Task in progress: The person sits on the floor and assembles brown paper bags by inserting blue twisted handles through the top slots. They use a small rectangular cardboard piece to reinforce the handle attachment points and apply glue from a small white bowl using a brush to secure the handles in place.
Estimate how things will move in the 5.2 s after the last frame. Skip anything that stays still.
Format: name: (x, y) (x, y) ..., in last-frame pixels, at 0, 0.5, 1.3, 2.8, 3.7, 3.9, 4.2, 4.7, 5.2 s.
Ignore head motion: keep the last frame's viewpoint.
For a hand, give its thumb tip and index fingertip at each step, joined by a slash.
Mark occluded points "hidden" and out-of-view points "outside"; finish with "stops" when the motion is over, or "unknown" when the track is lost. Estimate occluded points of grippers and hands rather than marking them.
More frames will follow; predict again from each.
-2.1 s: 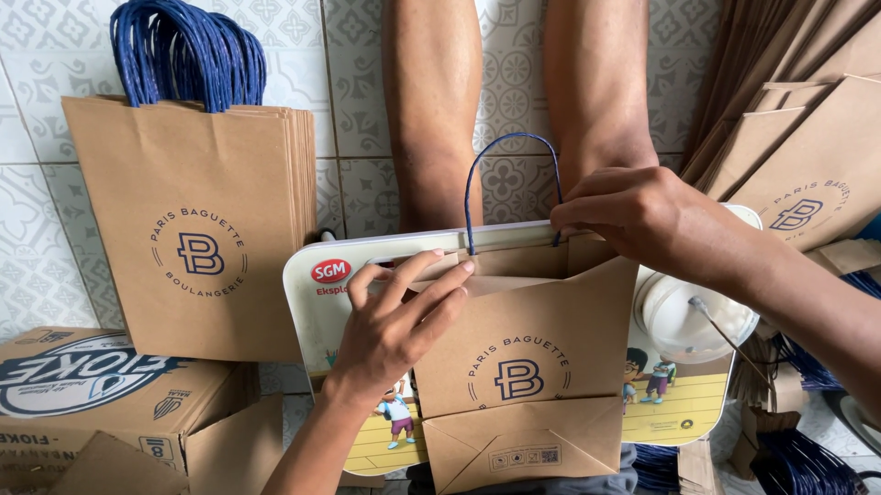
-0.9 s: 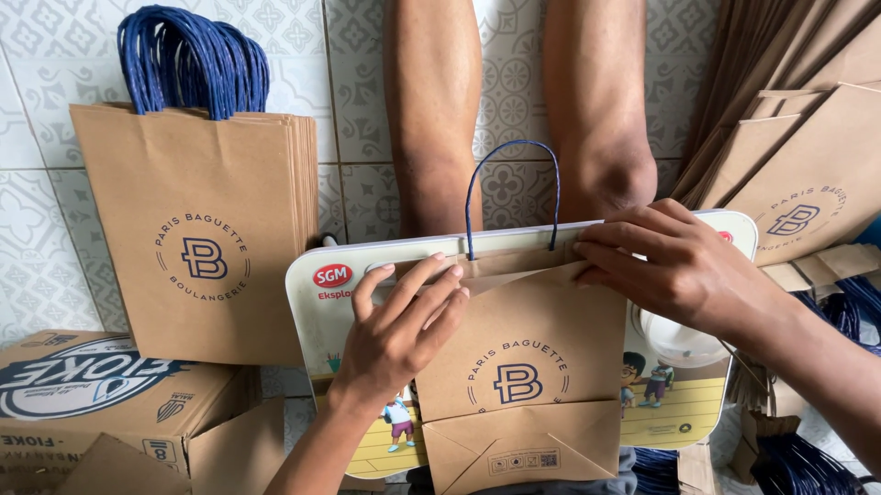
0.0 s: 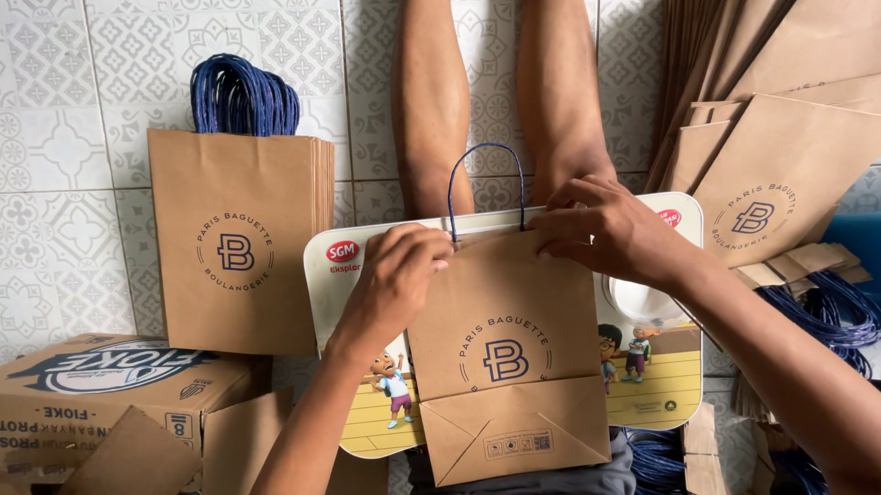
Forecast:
brown paper bag: (507, 357) (509, 371) (516, 404) (490, 360) stops
blue twisted handle with cardboard strip: (487, 195) (499, 210) (523, 270) (464, 200) stops
blue twisted handle with cardboard strip: hidden hidden hidden (712, 373) (815, 399) (876, 434) (770, 406) (539, 270) (537, 292)
left hand: (443, 257)/(449, 257) (454, 274)/(449, 255) (481, 360)/(470, 344) (729, 459)/(742, 458) (833, 425)/(822, 402) (855, 467)/(839, 398) (752, 468)/(754, 407) (525, 318)/(526, 315) (524, 327)/(516, 338)
right hand: (541, 250)/(534, 233) (550, 266)/(544, 245) (589, 350)/(581, 339) (719, 365)/(721, 364) (817, 436)/(820, 392) (878, 451)/outside (773, 427)/(799, 408) (702, 398)/(747, 366) (731, 340)/(737, 340)

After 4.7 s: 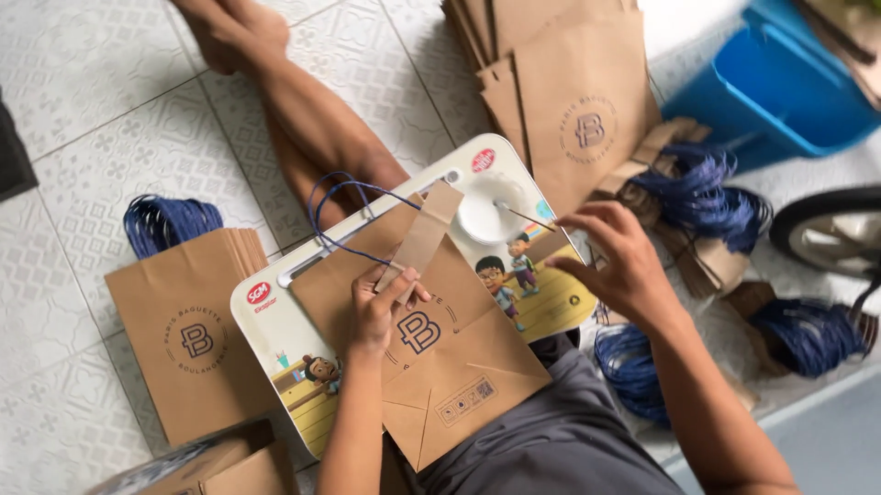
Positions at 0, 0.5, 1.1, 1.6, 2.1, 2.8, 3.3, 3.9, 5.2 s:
blue twisted handle with cardboard strip: (405, 231) (372, 234) (376, 229) (375, 229) (372, 230) (375, 228) (385, 233) (402, 236) (372, 246)
thin glue brush: (524, 216) (527, 202) (509, 171) (520, 171) (534, 184) (524, 180) (524, 206) (448, 261) (453, 258)
left hand: (411, 271)/(415, 270) (378, 265)/(378, 276) (379, 268)/(379, 230) (377, 266)/(380, 240) (376, 264)/(382, 256) (379, 266)/(379, 230) (374, 266)/(382, 250) (366, 267)/(383, 256) (318, 261)/(361, 253)
right hand: (552, 263)/(558, 220) (544, 208)/(540, 204) (524, 166)/(524, 171) (531, 167)/(545, 177) (546, 181)/(560, 197) (529, 180)/(524, 180) (553, 208)/(553, 201) (468, 274)/(460, 269) (460, 277)/(461, 280)

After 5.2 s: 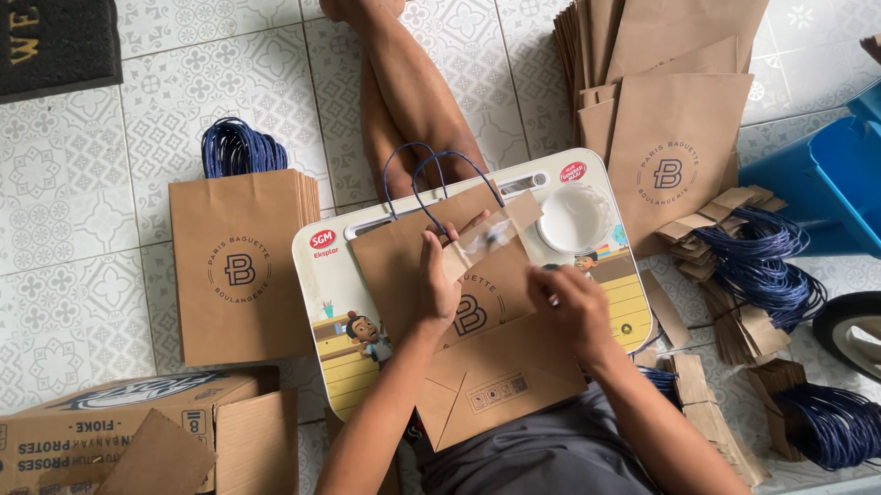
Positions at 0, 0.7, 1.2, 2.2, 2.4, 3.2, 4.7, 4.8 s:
thin glue brush: (519, 257) (526, 247) (509, 256) (495, 269) (491, 271) (510, 264) (494, 257) (498, 254)
left hand: (424, 219)/(460, 223) (414, 228)/(460, 231) (410, 235)/(460, 230) (402, 234)/(454, 229) (401, 234)/(451, 230) (400, 231)/(449, 230) (417, 235)/(463, 228) (416, 235)/(463, 226)
right hand: (531, 275)/(532, 278) (539, 269)/(539, 273) (520, 277)/(521, 283) (514, 291)/(511, 293) (510, 293)/(507, 295) (526, 283)/(521, 284) (511, 277)/(513, 278) (511, 278)/(510, 277)

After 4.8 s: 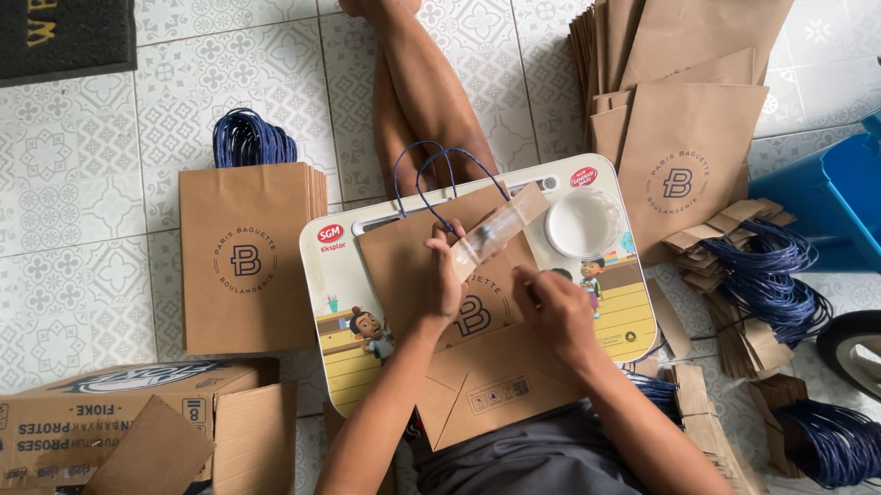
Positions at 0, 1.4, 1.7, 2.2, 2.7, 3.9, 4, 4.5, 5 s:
blue twisted handle with cardboard strip: (482, 213) (482, 216) (484, 218) (484, 220) (479, 219) (511, 253) (518, 264) (548, 316) (559, 324)
thin glue brush: (504, 256) (478, 283) (479, 282) (514, 261) (503, 271) (626, 249) stops
left hand: (424, 233)/(471, 226) (413, 233)/(456, 230) (415, 237)/(466, 228) (408, 246)/(462, 236) (404, 243)/(455, 237) (418, 277)/(478, 274) (417, 283)/(480, 286) (454, 324)/(508, 318) (388, 342)/(370, 312)
right hand: (516, 280)/(516, 279) (495, 307)/(496, 309) (488, 305)/(490, 306) (527, 284)/(527, 285) (519, 295)/(520, 298) (628, 267)/(657, 240) (619, 279)/(652, 247) (550, 367)/(536, 319) (552, 372)/(556, 293)

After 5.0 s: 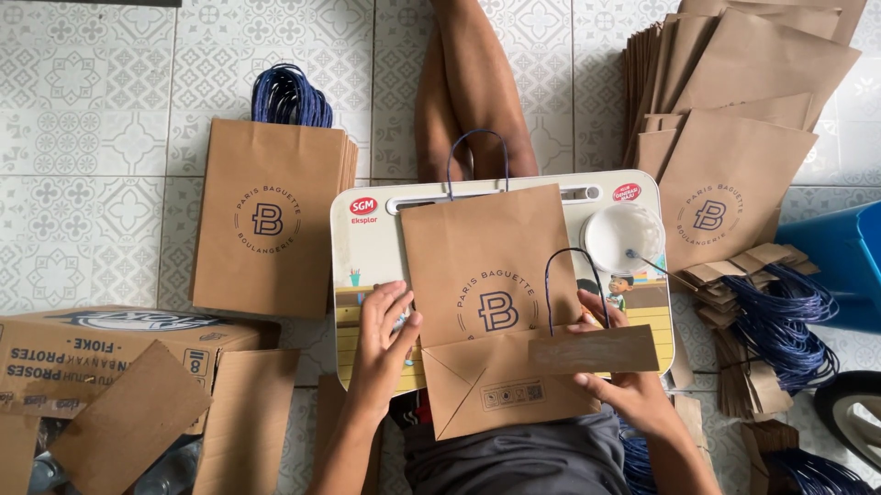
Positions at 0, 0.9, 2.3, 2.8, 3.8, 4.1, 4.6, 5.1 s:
brown paper bag: (497, 309) (459, 304) (489, 302) (484, 294) (475, 295) stops
blue twisted handle with cardboard strip: (478, 162) (460, 131) (499, 191) (492, 210) (471, 193) (468, 190) (471, 190) (464, 176)
blue twisted handle with cardboard strip: (589, 330) (686, 306) (642, 91) (522, 85) (470, 157) (459, 154) (452, 147) (450, 141)
left hand: (415, 319)/(399, 287) (565, 298)/(574, 265) (450, 210)/(451, 211) (443, 219)/(446, 217) (425, 203)/(431, 197) (421, 193)/(429, 188) (427, 194)/(417, 172) (415, 181)/(416, 178)
right hand: (577, 376)/(589, 299) (691, 360)/(666, 301) (648, 125)/(631, 101) (523, 133)/(511, 112) (487, 187)/(473, 156) (476, 185)/(469, 155) (486, 159)/(462, 161) (476, 165)/(456, 160)

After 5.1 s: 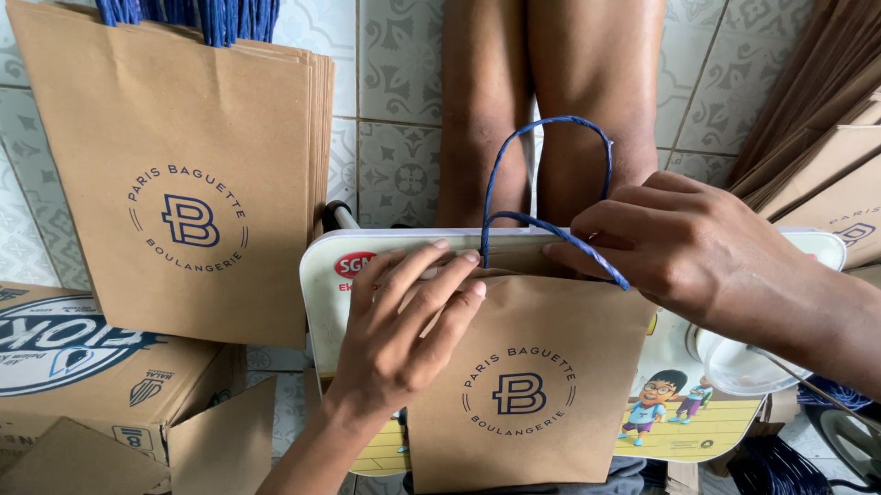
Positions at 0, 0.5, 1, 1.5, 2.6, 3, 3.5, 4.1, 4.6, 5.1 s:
brown paper bag: (520, 381) (514, 373) (527, 364) (546, 354) (534, 356) (533, 359) (535, 378) (540, 433) outside outside
blue twisted handle with cardboard strip: (553, 252) (546, 244) (543, 230) (532, 211) (534, 203) (534, 205) (536, 198) (542, 217) (622, 353) outside
blue twisted handle with cardboard strip: (545, 199) (539, 196) (540, 203) (541, 198) (540, 196) (541, 198) (543, 192) (547, 216) (634, 346) outside
left hand: (470, 285)/(474, 287) (458, 285)/(471, 296) (456, 285)/(476, 295) (468, 290)/(483, 293) (474, 282)/(499, 258) (466, 277)/(502, 260) (464, 281)/(515, 269) (481, 312)/(506, 296) (532, 426)/(531, 408) outside
right hand: (587, 255)/(549, 239) (582, 260)/(546, 240) (626, 310)/(620, 269) (650, 284)/(604, 264) (639, 298)/(592, 265) (635, 295)/(591, 264) (633, 300)/(585, 256) (602, 299)/(605, 276) (642, 394)/(663, 362) outside

